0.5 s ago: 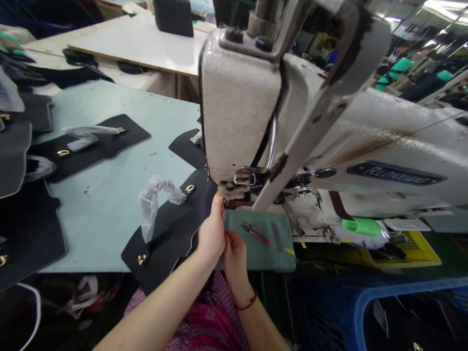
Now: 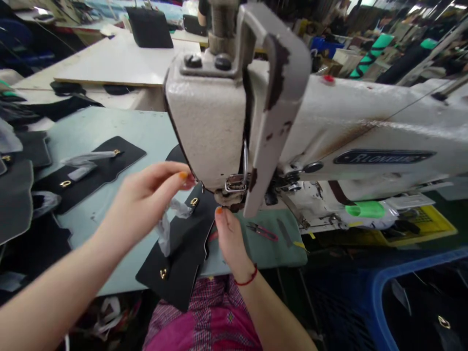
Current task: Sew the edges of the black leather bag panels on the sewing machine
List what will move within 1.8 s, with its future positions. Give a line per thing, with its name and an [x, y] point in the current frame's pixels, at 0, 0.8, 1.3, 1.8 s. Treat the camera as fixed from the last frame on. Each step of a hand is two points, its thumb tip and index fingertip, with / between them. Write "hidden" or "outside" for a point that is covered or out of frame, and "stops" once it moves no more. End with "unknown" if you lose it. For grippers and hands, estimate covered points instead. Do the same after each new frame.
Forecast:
black leather bag panel with plastic-wrapped handle: [183, 246] [217, 259] [219, 249] [219, 268]
right hand: [219, 211]/[214, 225] [223, 211]/[232, 229] [225, 242]/[232, 252] [223, 254]/[224, 249]

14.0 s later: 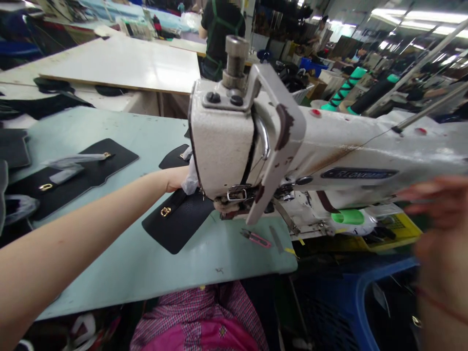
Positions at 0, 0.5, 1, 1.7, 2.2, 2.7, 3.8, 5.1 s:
black leather bag panel with plastic-wrapped handle: hidden hidden [192, 214] [200, 224] [203, 227] [201, 224] [202, 217] [209, 227]

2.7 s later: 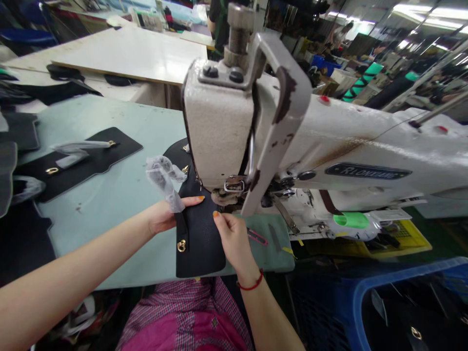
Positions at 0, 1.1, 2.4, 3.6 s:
black leather bag panel with plastic-wrapped handle: [199, 216] [201, 210] [207, 220] [205, 205]
left hand: [204, 202]/[209, 203] [203, 199]/[207, 199] [212, 216]/[215, 209] [212, 182]/[213, 178]
right hand: [216, 213]/[225, 231] [219, 211]/[220, 229] [234, 206]/[238, 221] [222, 210]/[224, 229]

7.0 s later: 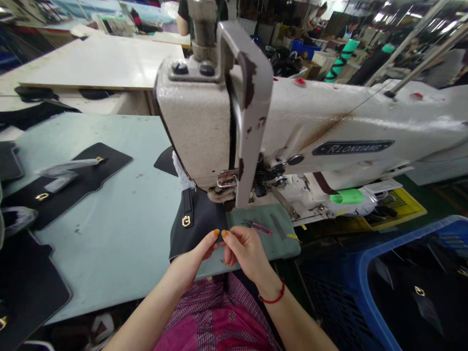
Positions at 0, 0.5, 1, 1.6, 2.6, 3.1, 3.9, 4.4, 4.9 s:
black leather bag panel with plastic-wrapped handle: [199, 207] [196, 199] [190, 190] [183, 186] [174, 208] [173, 219] [183, 241] [183, 240] [169, 237]
left hand: [215, 230]/[216, 245] [215, 218]/[218, 230] [214, 204]/[214, 216] [212, 200]/[212, 206] [210, 200]/[219, 208] [222, 243]/[229, 245] unknown
right hand: [223, 231]/[225, 250] [222, 217]/[223, 235] [220, 204]/[216, 217] [223, 220]/[218, 234] [227, 227]/[222, 241] [228, 210]/[222, 224] [217, 211]/[230, 226] [225, 224]/[237, 239] [223, 225]/[233, 242]

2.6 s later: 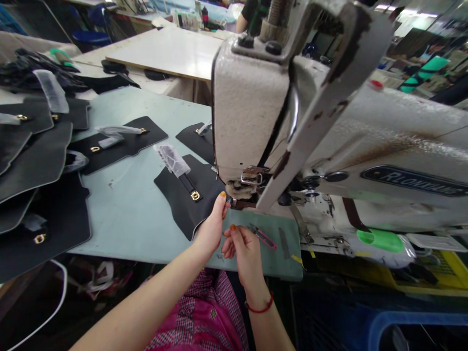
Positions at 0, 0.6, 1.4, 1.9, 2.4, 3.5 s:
black leather bag panel with plastic-wrapped handle: [190, 190] [186, 201] [189, 224] [189, 222] [178, 216] [176, 203]
left hand: [224, 194]/[230, 204] [224, 239]/[230, 244] unknown
right hand: [233, 225]/[224, 237] [239, 209]/[229, 221] [227, 206]/[236, 225] [232, 222]/[240, 241] [230, 222]/[234, 242] [231, 227]/[225, 241]

